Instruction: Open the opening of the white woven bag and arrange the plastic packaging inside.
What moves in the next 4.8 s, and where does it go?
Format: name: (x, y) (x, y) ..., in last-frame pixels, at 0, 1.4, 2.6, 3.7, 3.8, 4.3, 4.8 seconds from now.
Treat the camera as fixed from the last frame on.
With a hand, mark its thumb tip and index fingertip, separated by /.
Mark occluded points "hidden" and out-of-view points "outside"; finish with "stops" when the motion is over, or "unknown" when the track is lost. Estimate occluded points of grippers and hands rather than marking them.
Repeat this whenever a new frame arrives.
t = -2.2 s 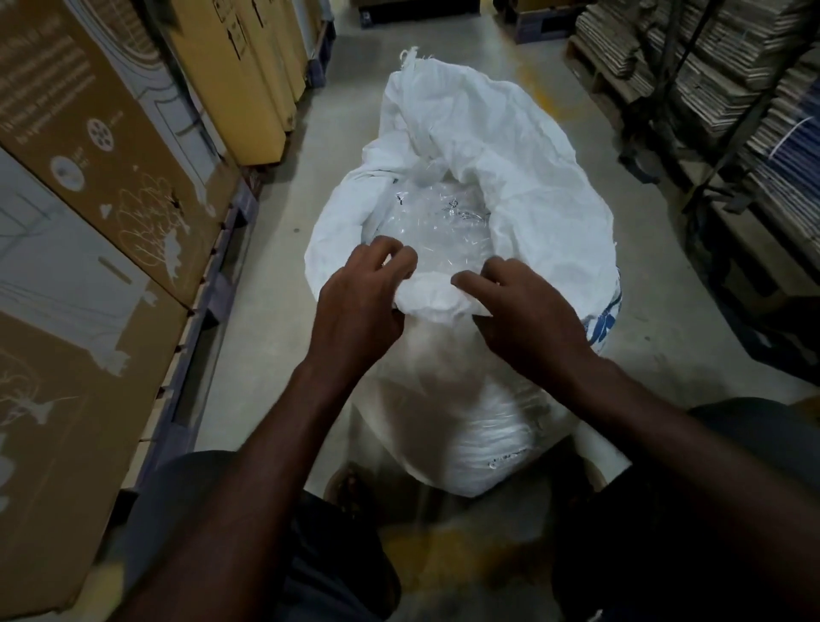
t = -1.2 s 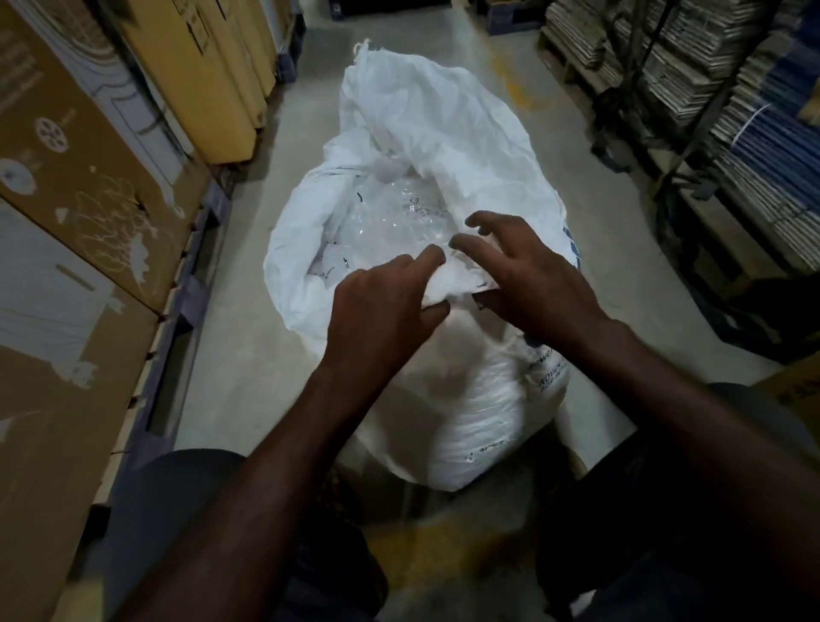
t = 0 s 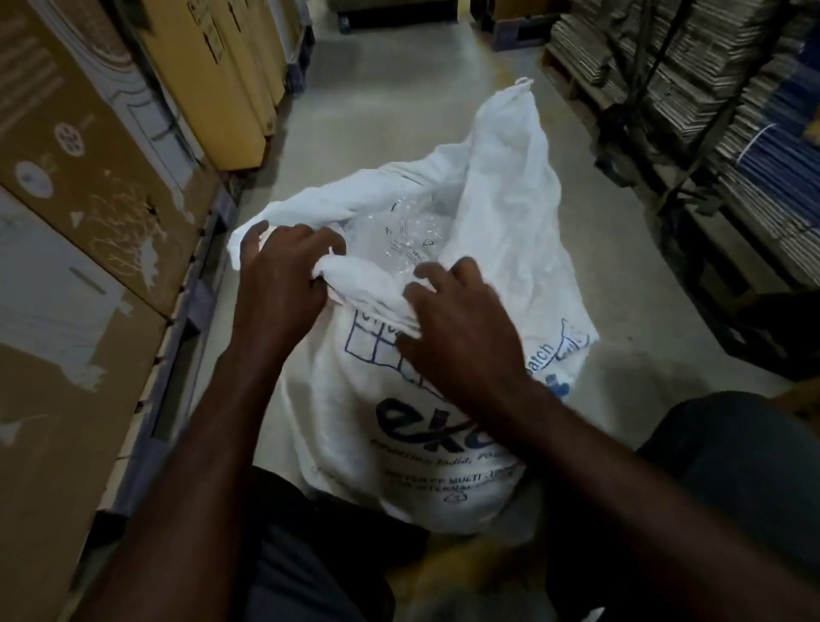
white woven bag: (423, 314) (414, 324) (431, 328) (435, 329) (436, 330) (422, 328) (462, 311)
clear plastic packaging: (400, 235) (382, 247) (408, 251) (408, 252) (410, 253) (400, 266) (444, 199)
left hand: (320, 274)/(338, 263) (380, 334)/(389, 309) (375, 341)/(380, 306) (420, 328)/(448, 281) (447, 356)/(457, 283) (451, 375)/(462, 344) (467, 254)/(494, 235)
right hand: (401, 342)/(411, 306) (417, 380)/(425, 347) (495, 340)/(510, 308) (473, 373)/(463, 303) (480, 352)/(474, 306) (502, 392)/(472, 331) (574, 318)/(624, 331)

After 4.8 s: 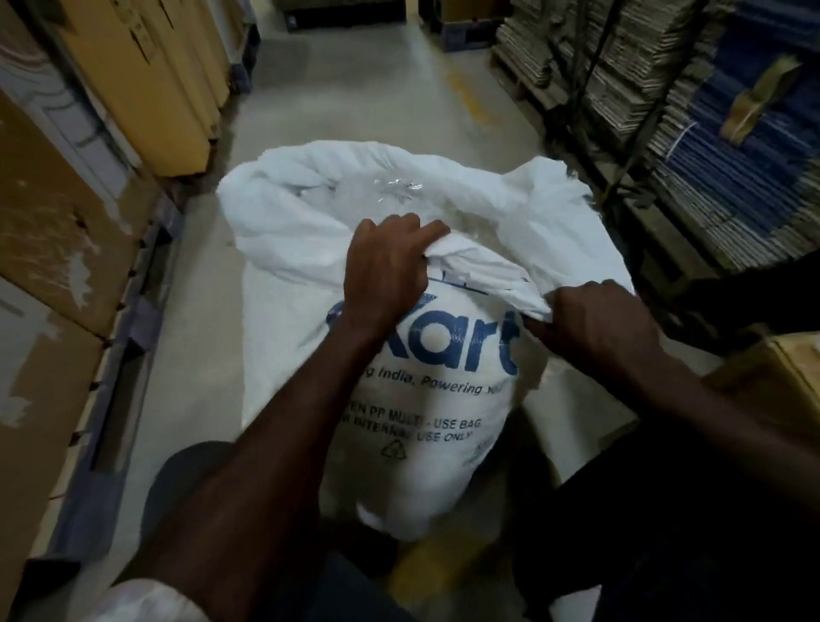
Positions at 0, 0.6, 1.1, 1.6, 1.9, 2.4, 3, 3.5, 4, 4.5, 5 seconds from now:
white woven bag: (410, 314) (405, 310) (405, 311) (406, 317) (410, 313) (389, 314) (390, 316) (381, 314) (372, 317) stops
clear plastic packaging: (384, 203) (372, 257) (379, 254) (379, 252) (382, 252) (367, 264) (369, 261) (364, 256) (354, 266) stops
left hand: (411, 256)/(437, 237) (266, 336)/(287, 303) (337, 349)/(334, 305) (330, 330)/(344, 315) (349, 394)/(356, 325) (324, 356)/(316, 338) (406, 368)/(387, 340) (377, 348)/(393, 311) (423, 361)/(414, 345) (411, 374)/(412, 343) (437, 354)/(418, 317)
right hand: (518, 315)/(566, 324) (380, 397)/(381, 351) (407, 351)/(391, 347) (365, 385)/(382, 337) (392, 355)/(386, 329) (437, 401)/(432, 347) (443, 366)/(432, 341) (441, 351)/(445, 318) (433, 364)/(439, 319) (463, 376)/(445, 335) (468, 336)/(459, 299)

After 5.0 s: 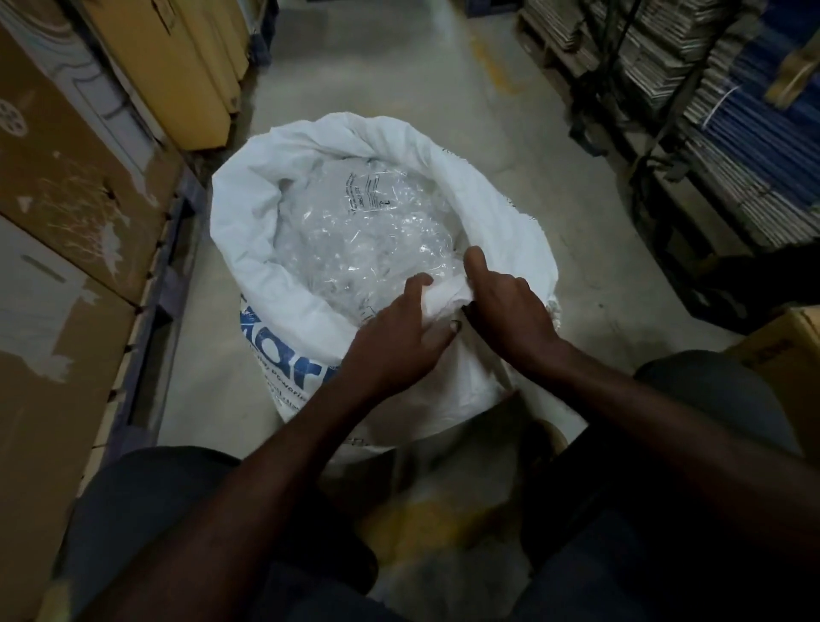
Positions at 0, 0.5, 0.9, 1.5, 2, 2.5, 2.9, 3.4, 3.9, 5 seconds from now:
white woven bag: (384, 280) (366, 284) (351, 282) (338, 298) (343, 294) (344, 300) (348, 305) (332, 294) (343, 291) (411, 254)
clear plastic packaging: (369, 233) (354, 230) (329, 214) (312, 250) (310, 241) (318, 256) (323, 265) (295, 242) (322, 247) (394, 195)
left hand: (448, 317)/(430, 281) (385, 317)/(410, 308) (323, 280)/(348, 257) (356, 391)/(362, 337) (369, 334)/(359, 286) (407, 373)/(385, 350) (412, 399)/(401, 374) (368, 327)/(347, 305) (368, 328)/(375, 290) (316, 324)/(334, 272)
right hand: (479, 301)/(471, 264) (512, 301)/(467, 294) (463, 267)/(487, 261) (385, 340)/(381, 340) (437, 282)/(414, 296) (446, 322)/(414, 333) (453, 373)/(395, 351) (419, 330)/(420, 302) (474, 292)/(486, 267) (428, 283)/(396, 277)

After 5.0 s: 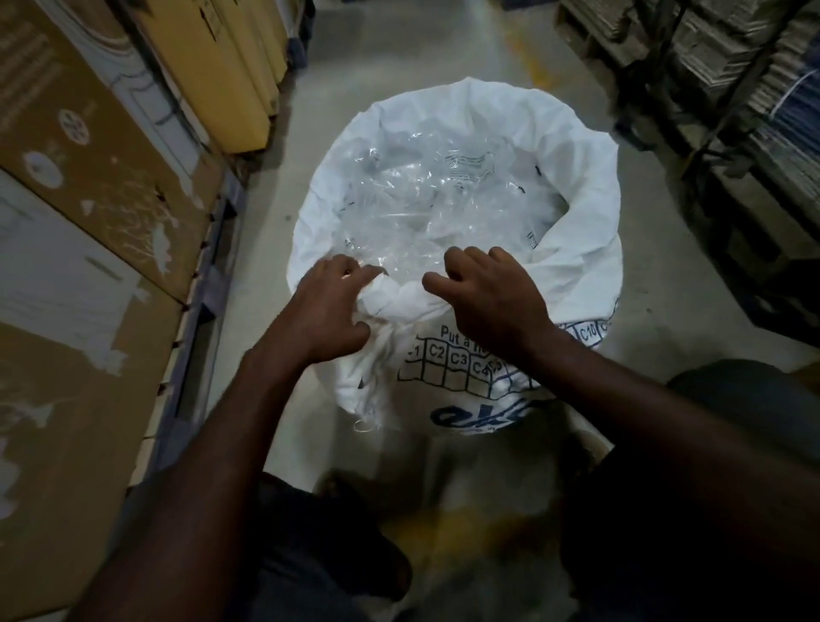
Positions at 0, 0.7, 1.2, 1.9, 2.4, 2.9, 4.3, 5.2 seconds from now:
white woven bag: (457, 259) (476, 259) (447, 262) (443, 265) (427, 267) (440, 266) (423, 268) (392, 279)
clear plastic packaging: (442, 199) (461, 203) (427, 213) (423, 213) (408, 217) (420, 220) (406, 238) (367, 240)
left hand: (360, 329)/(377, 276) (358, 312)/(358, 302) (379, 329)/(380, 316) (428, 348)/(439, 288) (410, 325)/(429, 290) (400, 336)/(424, 319) (489, 314)/(483, 287) (418, 385)/(417, 330)
right hand: (475, 289)/(443, 283) (433, 317)/(433, 276) (414, 346)/(403, 290) (490, 290)/(477, 293) (471, 348)/(452, 298) (481, 321)/(462, 301) (527, 285)/(525, 265) (438, 339)/(413, 328)

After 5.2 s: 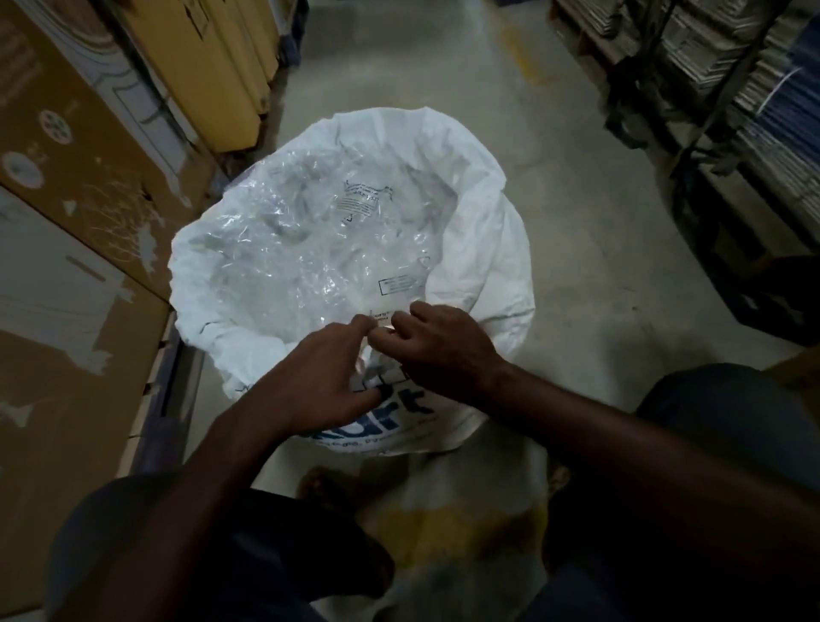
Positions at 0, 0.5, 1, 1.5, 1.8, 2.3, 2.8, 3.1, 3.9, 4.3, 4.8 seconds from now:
white woven bag: (359, 280) (363, 284) (354, 295) (351, 293) (372, 301) (437, 248) (407, 256) (401, 252) (394, 258) stops
clear plastic packaging: (333, 241) (326, 246) (322, 262) (333, 259) (348, 261) (423, 192) (383, 183) (378, 181) (361, 191) (367, 198) (366, 201)
left hand: (384, 386)/(386, 330) (366, 357)/(370, 314) (418, 331)/(427, 297) (481, 349)/(441, 299) (436, 322)/(455, 301) (358, 303)/(378, 274) (354, 287)/(336, 266) (397, 304)/(393, 263) (407, 312)/(391, 291) (393, 311)/(385, 288) (431, 300)/(463, 277)
right hand: (406, 340)/(380, 329) (455, 319)/(431, 300) (461, 344)/(460, 329) (495, 256)/(488, 262) (560, 302)/(555, 302) (455, 315)/(443, 311) (446, 301)/(408, 266) (427, 270)/(414, 264) (461, 298)/(426, 266) (477, 295)/(467, 282) (495, 297)/(456, 261)

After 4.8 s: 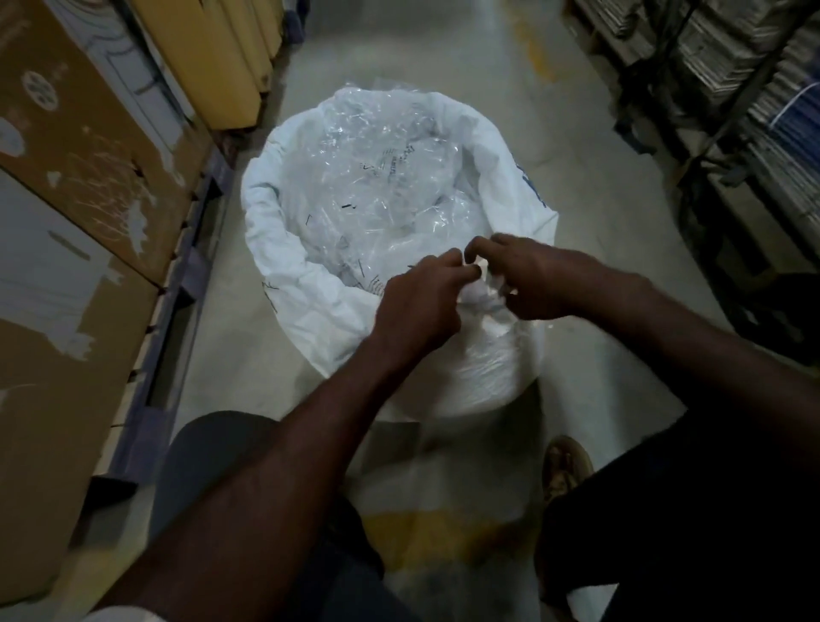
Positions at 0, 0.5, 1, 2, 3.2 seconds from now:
white woven bag: (401, 253) (400, 262) (483, 276) stops
clear plastic packaging: (382, 192) (396, 202) (482, 237) (490, 192) (486, 196)
left hand: (445, 303)/(480, 280) (410, 319)/(441, 307) (377, 354)/(397, 336) (482, 138)/(461, 110) (423, 209)/(423, 185)
right hand: (512, 302)/(472, 263) (567, 250)/(579, 262) (523, 439)/(517, 408) (484, 153)/(498, 107) (480, 226)/(503, 219)

